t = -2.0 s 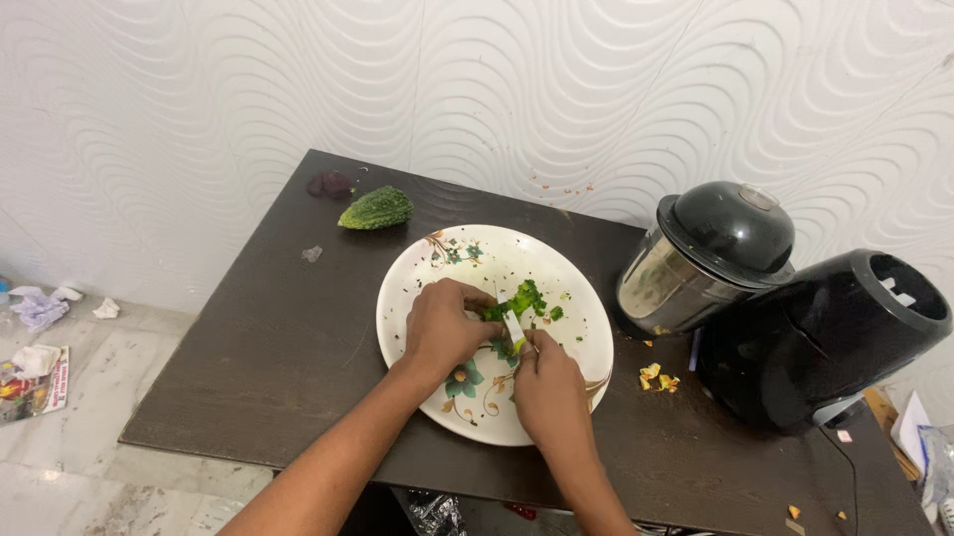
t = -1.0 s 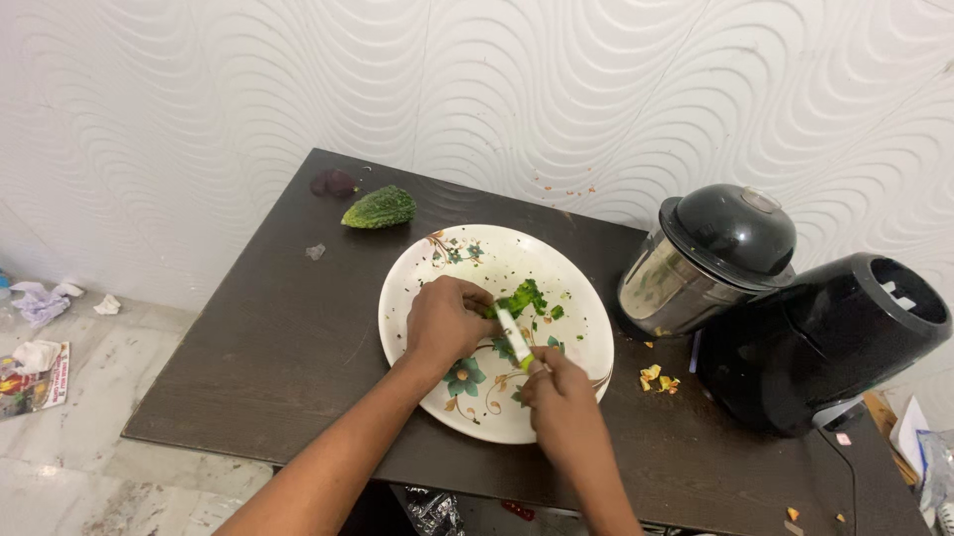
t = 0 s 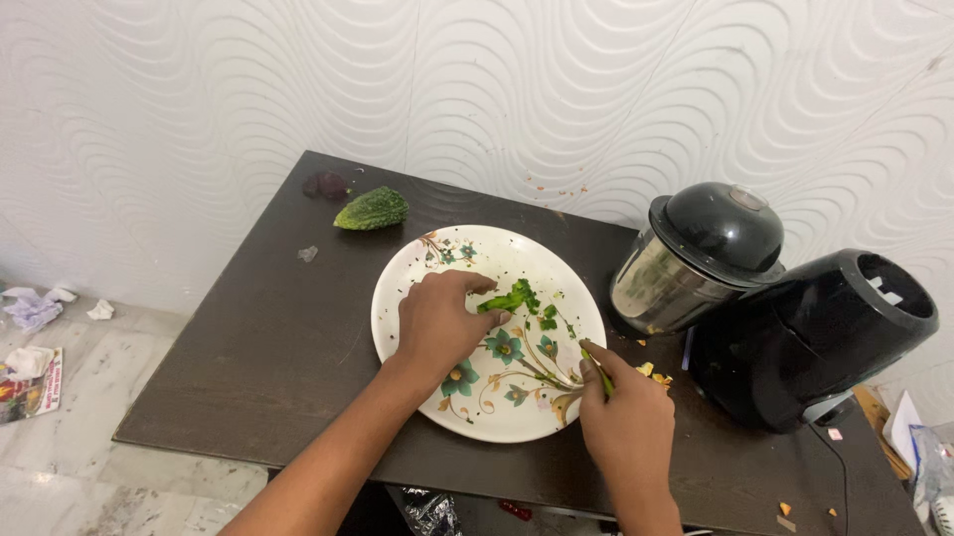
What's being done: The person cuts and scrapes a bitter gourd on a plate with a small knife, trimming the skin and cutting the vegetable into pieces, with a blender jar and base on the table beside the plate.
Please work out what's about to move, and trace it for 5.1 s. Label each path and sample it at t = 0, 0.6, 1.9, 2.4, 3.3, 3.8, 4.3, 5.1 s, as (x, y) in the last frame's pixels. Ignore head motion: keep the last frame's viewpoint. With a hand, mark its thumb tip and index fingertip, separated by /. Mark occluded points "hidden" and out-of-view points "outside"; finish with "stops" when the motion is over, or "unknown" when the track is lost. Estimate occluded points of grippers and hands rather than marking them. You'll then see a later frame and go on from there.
small green-handled knife: (590, 359) (517, 324) (541, 324) (536, 322) (557, 311) (540, 311) (529, 300) (549, 323)
left hand: (506, 316)/(490, 286) (503, 328)/(491, 307) (501, 330)/(485, 305) (499, 330)/(489, 306) (497, 327)/(491, 301) (494, 324)/(486, 299) (494, 324)/(486, 301) (493, 333)/(496, 307)
right hand: (587, 365)/(589, 346) (535, 359)/(524, 332) (553, 359)/(542, 327) (553, 353)/(541, 321) (567, 345)/(561, 313) (552, 338)/(545, 309) (548, 328)/(539, 301) (557, 348)/(554, 321)

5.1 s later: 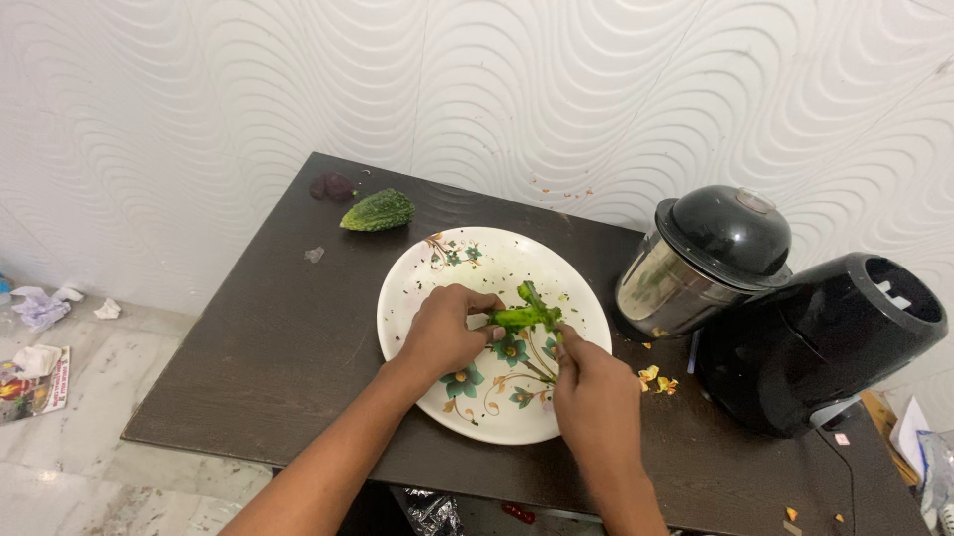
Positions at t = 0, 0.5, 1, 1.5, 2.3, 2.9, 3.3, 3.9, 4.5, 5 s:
small green-handled knife: (556, 326) (543, 348) (577, 311) (567, 288) (570, 287) (544, 287) (560, 297) (546, 297) (544, 315) (545, 322)
trimmed bitter gourd piece: (514, 317) (511, 313) (520, 322) (523, 323) (525, 327) (518, 338) (501, 318) (496, 332) (488, 319) (487, 308)
left hand: (499, 335)/(502, 310) (500, 332)/(497, 306) (501, 338)/(507, 315) (516, 348)/(516, 309) (525, 357)/(529, 324) (505, 370)/(512, 332) (486, 349)/(495, 305) (484, 328)/(473, 294) (508, 357)/(487, 284) (502, 337)/(506, 278)
right hand: (563, 352)/(561, 324) (553, 374)/(551, 351) (566, 324)/(571, 321) (555, 312)/(551, 315) (555, 308)/(545, 317) (553, 321)/(558, 330) (553, 316)/(553, 316) (549, 312)/(547, 327) (563, 326)/(554, 359) (565, 341)/(565, 340)

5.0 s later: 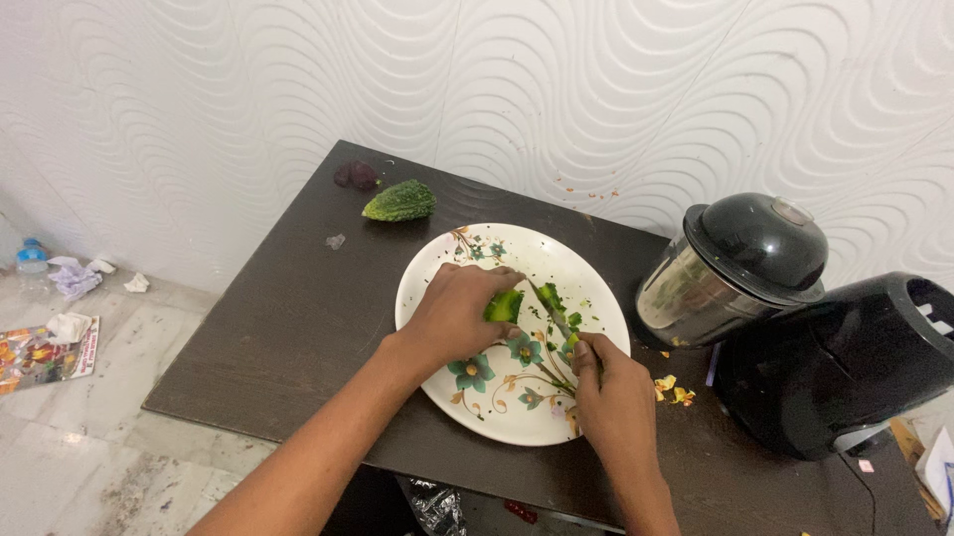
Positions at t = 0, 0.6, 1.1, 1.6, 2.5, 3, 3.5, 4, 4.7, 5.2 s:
small green-handled knife: (562, 325) (565, 320) (548, 323) (561, 315) (540, 316) (508, 319) (508, 324) (511, 327) (519, 319) (517, 317)
trimmed bitter gourd piece: (504, 307) (523, 309) (526, 336) (515, 330) (491, 301) (492, 306) stops
left hand: (518, 336)/(525, 277) (513, 338)/(533, 266) (524, 371)/(518, 308) (527, 345)/(511, 340) (491, 320)/(478, 283) (495, 323)/(476, 300) (495, 329)/(480, 301) (496, 331)/(484, 305) (494, 328)/(486, 309) (483, 332)/(483, 325)
right hand: (582, 345)/(581, 343) (583, 346)/(580, 332) (566, 348)/(562, 331) (572, 345)/(566, 328) (555, 344)/(551, 325) (532, 370)/(518, 325) (527, 371)/(516, 331) (538, 378)/(523, 332) (538, 378)/(528, 325) (533, 375)/(531, 323)

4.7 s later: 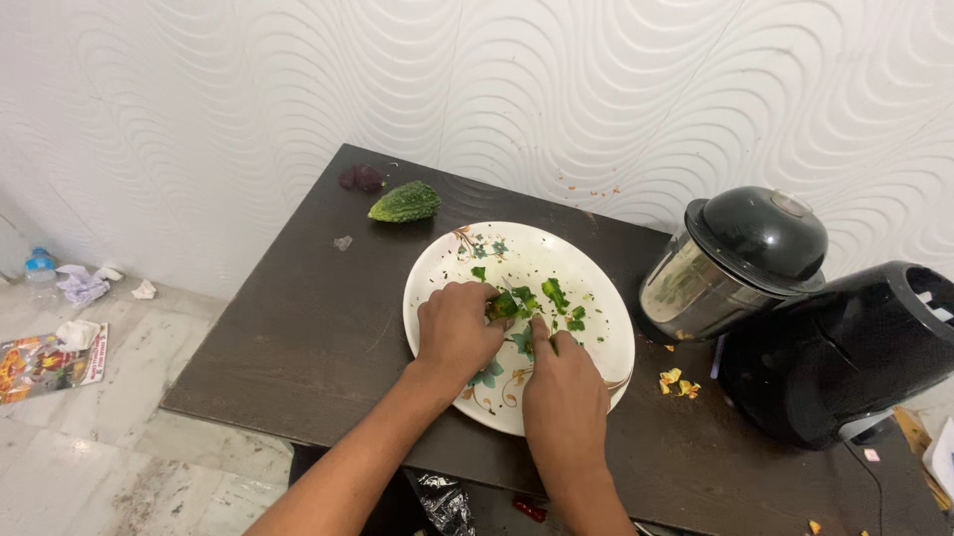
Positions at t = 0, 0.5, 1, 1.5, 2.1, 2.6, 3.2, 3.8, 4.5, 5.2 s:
small green-handled knife: (531, 314) (529, 312) (532, 311) (531, 315) (534, 305) (548, 303) (529, 304) (535, 308) (561, 309) (563, 311)
left hand: (506, 323)/(497, 304) (495, 327)/(495, 320) (517, 327)/(502, 316) (506, 324)/(501, 322) (499, 330)/(497, 318) (502, 324)/(499, 324) (514, 311)/(495, 319) (513, 309)/(494, 318) (514, 313)/(506, 289) (516, 306)/(498, 294)
right hand: (550, 371)/(539, 319) (546, 368)/(542, 318) (547, 360)/(543, 313) (549, 371)/(544, 318) (554, 363)/(547, 311) (565, 347)/(561, 304) (554, 364)/(541, 310) (559, 376)/(544, 310) (572, 353)/(567, 318) (567, 328)/(568, 302)

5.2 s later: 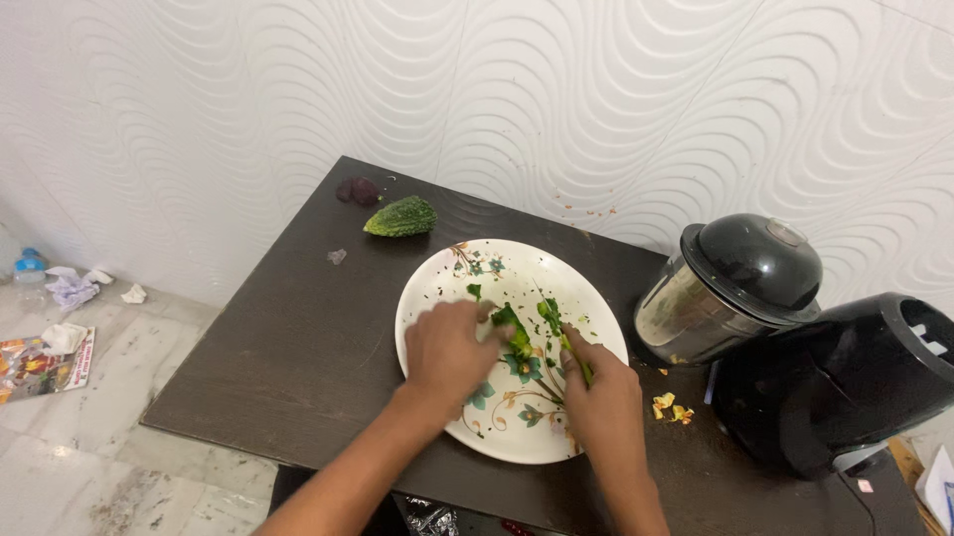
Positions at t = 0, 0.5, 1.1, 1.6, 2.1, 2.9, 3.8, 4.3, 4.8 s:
small green-handled knife: (562, 335) (574, 339) (566, 338) (543, 332) (543, 340) (549, 333) (543, 340) (548, 333) (552, 334)
trimmed bitter gourd piece: (510, 328) (515, 302) (528, 325) (520, 320) (524, 327) (533, 325) (526, 322) (531, 328) (534, 328)
left hand: (515, 329)/(496, 315) (530, 323)/(508, 287) (524, 338)/(523, 317) (529, 329)/(518, 314) (519, 329)/(523, 326) stops
right hand: (566, 353)/(567, 325) (575, 357)/(576, 332) (572, 355)/(569, 325) (560, 376)/(553, 340) (557, 391)/(555, 349) (566, 390)/(560, 335) (563, 393)/(555, 344) (567, 395)/(560, 343) (569, 383)/(561, 341)

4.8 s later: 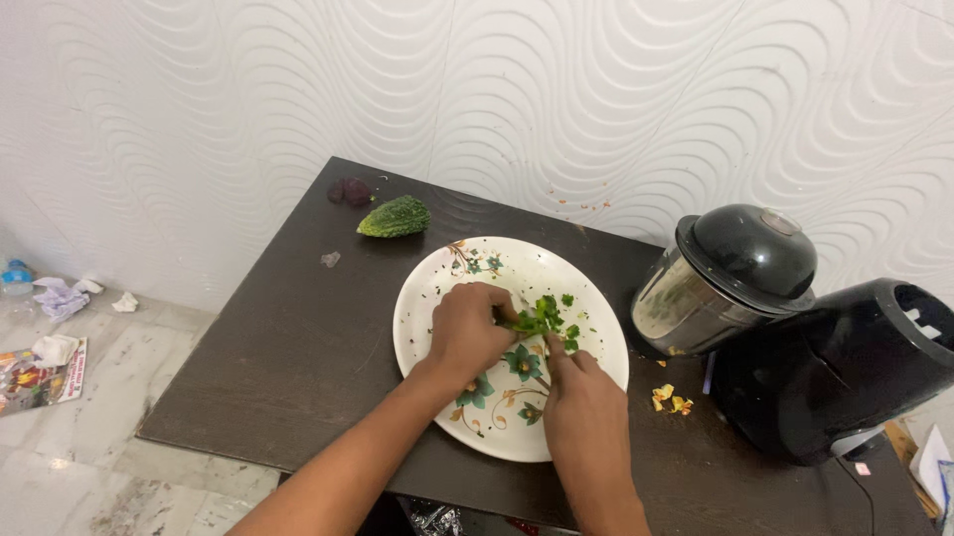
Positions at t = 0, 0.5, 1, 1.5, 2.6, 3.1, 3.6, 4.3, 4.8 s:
small green-handled knife: (543, 328) (541, 331) (573, 326) (548, 383) (585, 362) (591, 391) (610, 377) (594, 377) (568, 368)
trimmed bitter gourd piece: (523, 322) (524, 324) (506, 314) (483, 300) (496, 292) stops
left hand: (516, 334)/(511, 322) (510, 327)/(519, 325) (495, 322)/(496, 312) (480, 318)/(476, 301) (551, 340)/(553, 338) (578, 387)/(595, 364) (545, 337)/(554, 333) (542, 338)/(549, 339) (542, 348)/(546, 347)
right hand: (561, 375)/(551, 334) (564, 380)/(550, 330) (584, 363)/(579, 330) (577, 420)/(560, 382) (590, 387)/(591, 361) (587, 397)/(611, 350) (615, 389)/(639, 350) (602, 395)/(605, 377) (573, 398)/(573, 370)

